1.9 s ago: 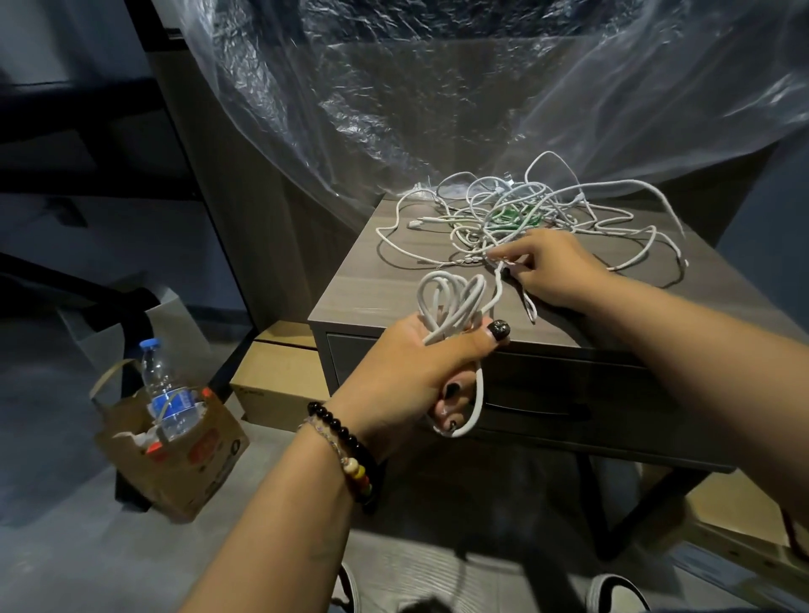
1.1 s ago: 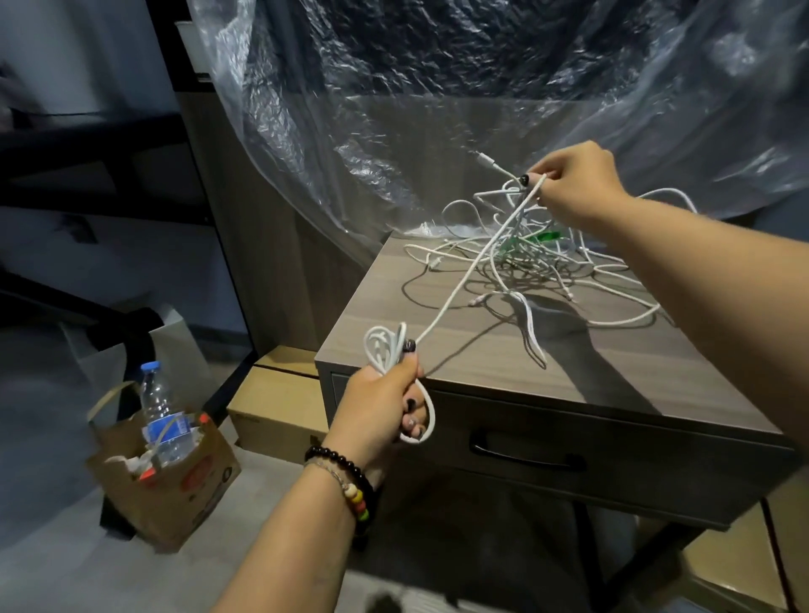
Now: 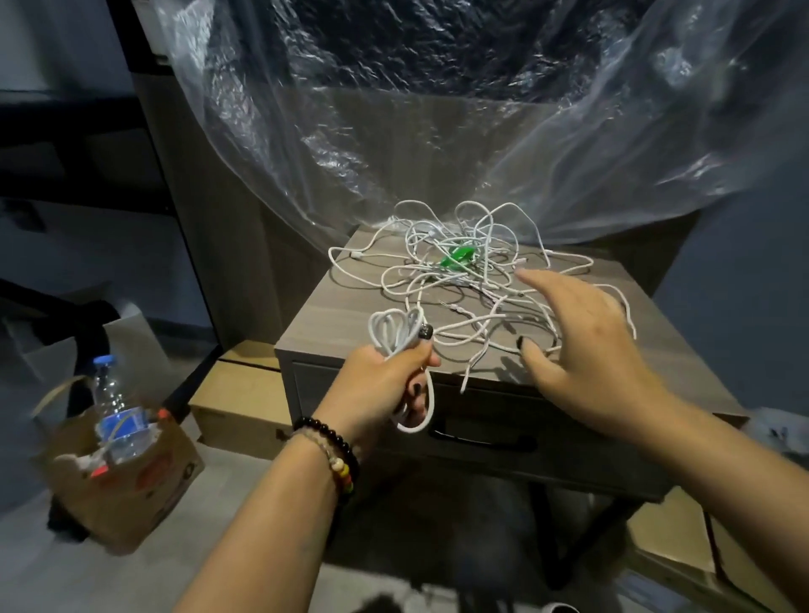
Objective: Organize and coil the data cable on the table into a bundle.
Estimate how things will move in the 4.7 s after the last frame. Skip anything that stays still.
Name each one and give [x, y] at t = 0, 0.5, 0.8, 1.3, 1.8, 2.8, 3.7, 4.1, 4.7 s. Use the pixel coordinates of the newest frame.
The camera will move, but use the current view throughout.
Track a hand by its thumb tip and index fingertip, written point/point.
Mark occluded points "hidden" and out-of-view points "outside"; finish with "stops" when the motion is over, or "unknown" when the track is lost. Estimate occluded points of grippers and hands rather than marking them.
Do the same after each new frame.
white data cable, partly coiled: [399, 336] [443, 403] [448, 416] [394, 380] [451, 435] [412, 391] [355, 383] [379, 375] [425, 418]
left hand: [429, 342]/[438, 364] [479, 412]/[493, 431] [485, 424]/[485, 448] [433, 385]/[428, 411] [487, 464]/[471, 473] [429, 394]/[435, 413] [362, 349]/[378, 370] [405, 372]/[399, 394] [454, 427]/[452, 455]
right hand: [523, 343]/[513, 274] [500, 400]/[479, 386] [500, 399]/[490, 391] [507, 385]/[503, 387] [493, 388]/[488, 386] [470, 428]/[448, 413] [449, 461]/[423, 447] [471, 433]/[468, 433] [466, 427]/[466, 423]

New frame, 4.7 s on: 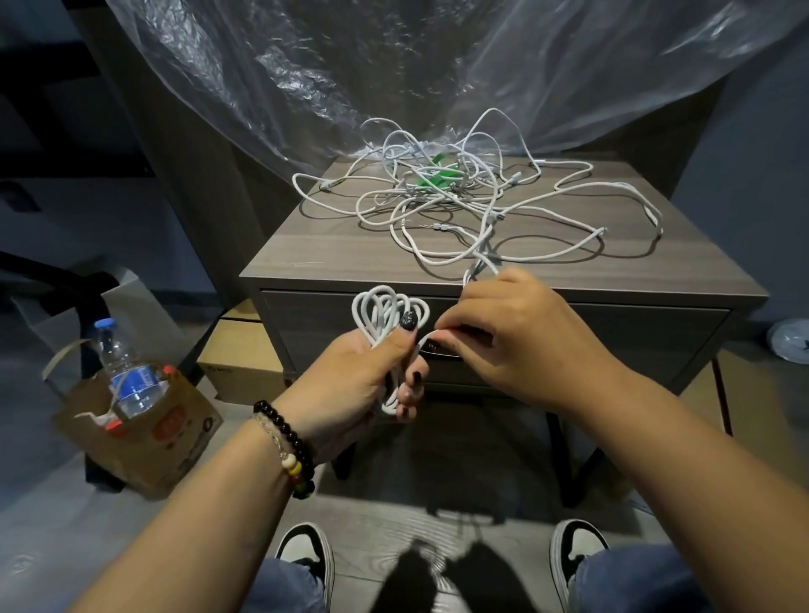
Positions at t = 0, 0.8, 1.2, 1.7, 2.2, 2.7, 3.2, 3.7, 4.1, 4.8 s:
white data cable, partly coiled: [389, 322] [381, 319] [373, 297] [335, 270] [341, 261] [321, 271] [315, 253] [321, 262] [358, 245] [330, 253]
tangle of white cables with green tie: [440, 186] [440, 186] [440, 186] [425, 177] [431, 179] [434, 171] [433, 154] [434, 193] [431, 199] [431, 199]
left hand: [419, 326]/[420, 356] [414, 332]/[397, 353] [398, 309]/[384, 332] [352, 260]/[359, 267] [360, 237]/[368, 256] [348, 256]/[337, 272] [353, 249]/[347, 266] [357, 256]/[352, 270] [403, 243]/[398, 266] [372, 247]/[371, 262]
right hand: [435, 328]/[440, 328] [450, 291]/[441, 247] [437, 262]/[435, 251] [463, 163]/[468, 171] [447, 125]/[461, 117] [460, 45]/[466, 49] outside outside/[493, 44] [552, 185]/[519, 124] [471, 321]/[448, 316]

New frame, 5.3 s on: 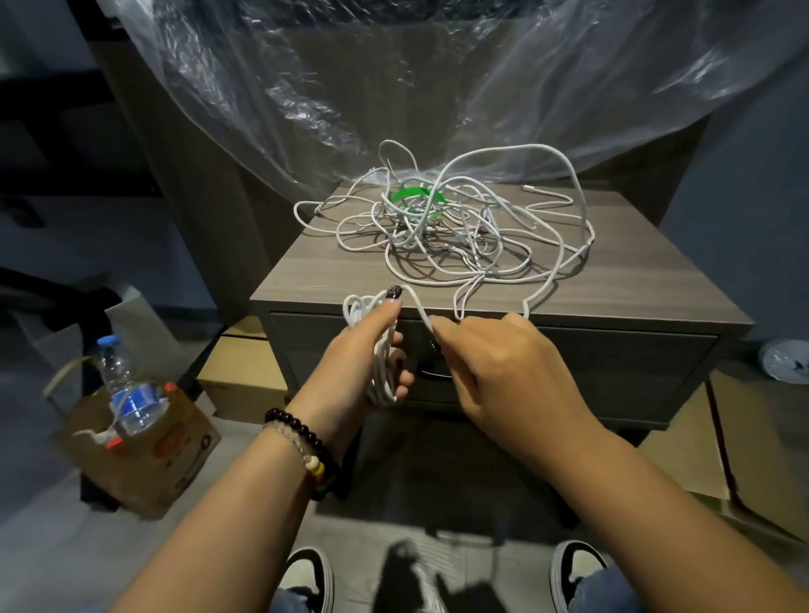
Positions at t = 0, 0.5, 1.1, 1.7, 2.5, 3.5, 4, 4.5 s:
white data cable, partly coiled: [377, 329] [384, 322] [339, 311] [364, 301] [416, 343] [399, 331] [384, 312] [370, 279]
left hand: [402, 293]/[418, 332] [401, 308]/[421, 337] [325, 278]/[362, 287] [374, 279]/[401, 311] [428, 334]/[443, 380] [422, 335]/[443, 354] [435, 325]/[424, 330] [417, 276]/[416, 274]
right hand: [454, 345]/[436, 325] [431, 371]/[419, 359] [419, 365]/[420, 378] [443, 366]/[441, 363] [471, 357]/[462, 354] [483, 333]/[492, 261] [514, 283]/[503, 263] [480, 234]/[486, 234]

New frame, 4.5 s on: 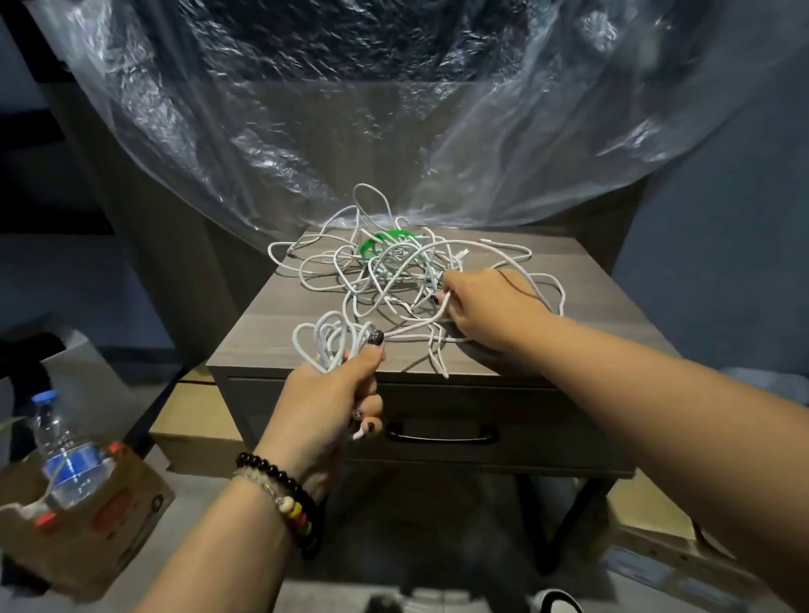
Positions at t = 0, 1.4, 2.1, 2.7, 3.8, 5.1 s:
white data cable, partly coiled: [336, 344] [306, 312] [306, 327] [300, 316] [325, 336] [304, 352]
tangle of white cables with green tie: [402, 265] [401, 173] [416, 251] [414, 230] [418, 261] [393, 290]
left hand: [383, 346]/[382, 343] [340, 301]/[358, 310] [339, 315]/[354, 323] [339, 311]/[357, 320] [377, 327]/[384, 340] [344, 363]/[353, 394]
right hand: [446, 292]/[452, 290] outside [454, 69]/[463, 113] outside [456, 374]/[439, 389] [389, 328]/[376, 302]

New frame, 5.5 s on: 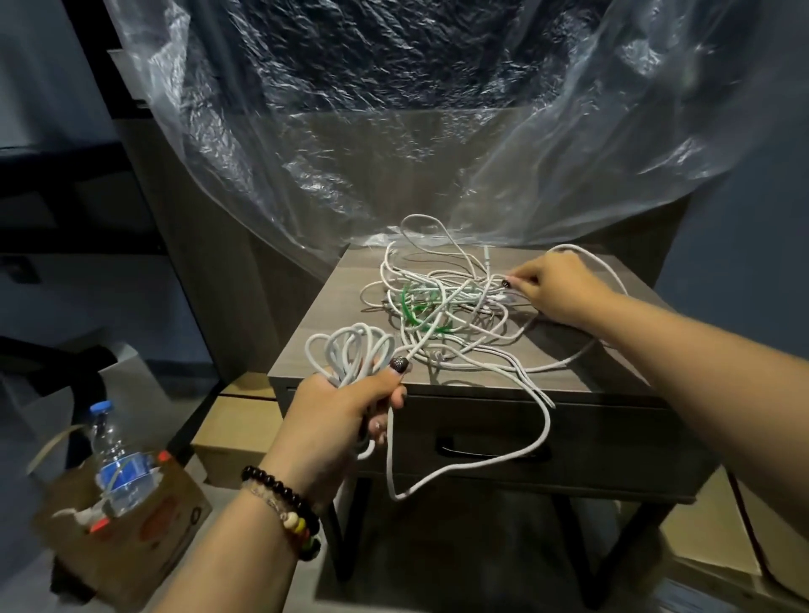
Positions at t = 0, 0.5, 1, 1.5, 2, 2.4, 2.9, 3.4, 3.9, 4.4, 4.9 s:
white data cable, partly coiled: [358, 358] [362, 361] [366, 370] [356, 375] [345, 363] [326, 347] [335, 356] [345, 359] [345, 358] [346, 352] [338, 349]
tangle of white cables with green tie: [442, 305] [453, 305] [452, 299] [448, 292] [461, 240] [460, 196] [463, 255] [444, 286] [453, 280] [480, 205] [500, 173]
left hand: [397, 374]/[406, 391] [398, 377]/[408, 382] [399, 389]/[406, 411] [386, 389]/[395, 412] [379, 370]/[386, 395] [365, 357]/[378, 366] [371, 361]/[383, 385] [380, 357]/[391, 382] [379, 361]/[390, 381] [382, 358]/[394, 375] [373, 364]/[386, 375]
right hand: [508, 280]/[507, 281] [514, 251]/[517, 248] [433, 355]/[425, 349] [428, 263]/[431, 263] [417, 170]/[439, 166] [413, 90]/[434, 78] [455, 200]/[482, 207] [452, 283]/[456, 291] [465, 264]/[462, 263] [477, 107]/[472, 91] [468, 24]/[502, 38]

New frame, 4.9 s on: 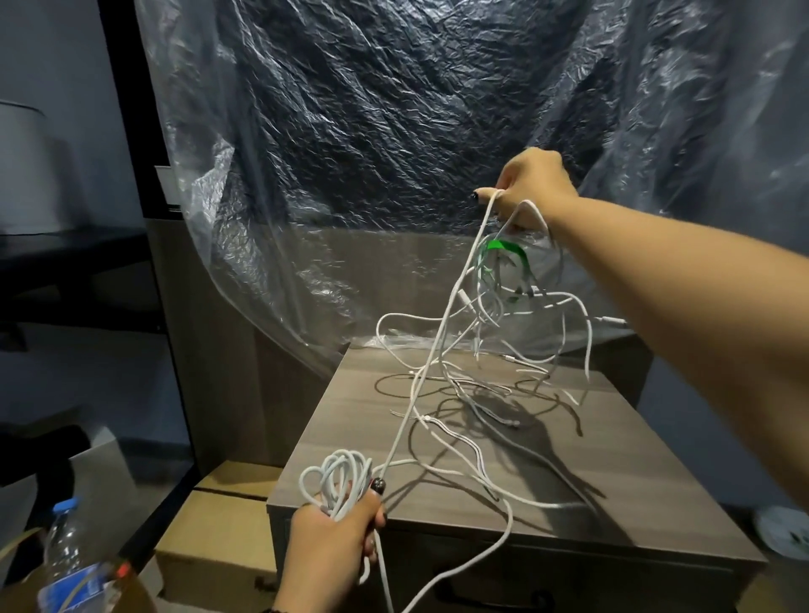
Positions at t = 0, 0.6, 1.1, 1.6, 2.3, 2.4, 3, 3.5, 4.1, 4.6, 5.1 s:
white data cable, partly coiled: [343, 483] [344, 485] [354, 488] [357, 489] [360, 488] [364, 486] [398, 442] [427, 407] [447, 414] [430, 403] [404, 401]
tangle of white cables with green tie: [499, 310] [496, 296] [481, 388] [491, 364] [490, 403] [491, 403] [496, 383] [486, 417] [492, 423] [484, 419] [481, 394]
left hand: [376, 500]/[390, 517] [378, 502]/[389, 519] [387, 507]/[398, 525] [390, 505]/[400, 525] [393, 496]/[408, 530] [398, 497]/[413, 528] [431, 448]/[434, 466] [455, 418]/[458, 430] [470, 424]/[475, 415] [474, 414]/[477, 419] [438, 416]/[441, 414]
right hand: [475, 194]/[502, 205] [474, 184]/[490, 193] [480, 341]/[472, 342] [512, 264]/[500, 268] [488, 350]/[486, 348] [489, 372]/[486, 367] [510, 313]/[508, 314] [485, 391]/[480, 378] [500, 405]/[494, 386] [492, 401]/[483, 383] [533, 311]/[528, 291]

